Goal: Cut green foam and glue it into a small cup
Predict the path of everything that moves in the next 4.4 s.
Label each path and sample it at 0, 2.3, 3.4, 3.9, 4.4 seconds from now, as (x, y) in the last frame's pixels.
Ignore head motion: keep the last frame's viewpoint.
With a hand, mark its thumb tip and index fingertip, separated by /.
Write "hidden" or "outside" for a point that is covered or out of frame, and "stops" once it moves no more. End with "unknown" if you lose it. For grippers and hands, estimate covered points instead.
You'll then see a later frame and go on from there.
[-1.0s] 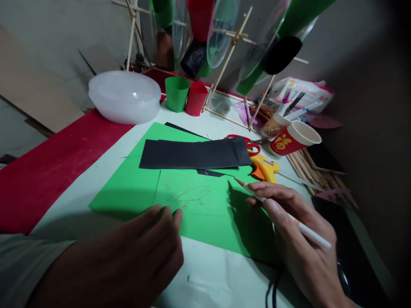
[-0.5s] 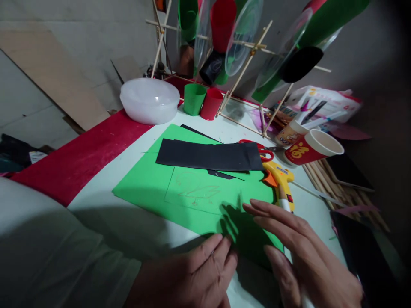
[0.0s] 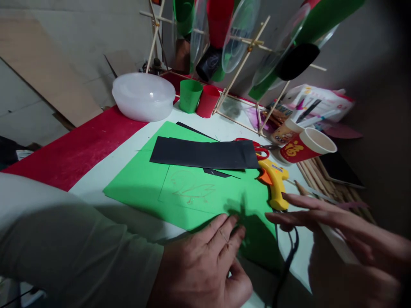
white pencil: (331, 233) (283, 234) (274, 228) (270, 229) (265, 226)
left hand: (234, 253)/(241, 232) (219, 273)/(208, 259) (213, 277)/(200, 264) (220, 275)/(203, 265) (216, 290)/(211, 258)
right hand: (346, 261)/(303, 210) (248, 209)/(252, 215) (246, 208)/(246, 212) (244, 211)/(243, 214) (242, 213)/(243, 215)

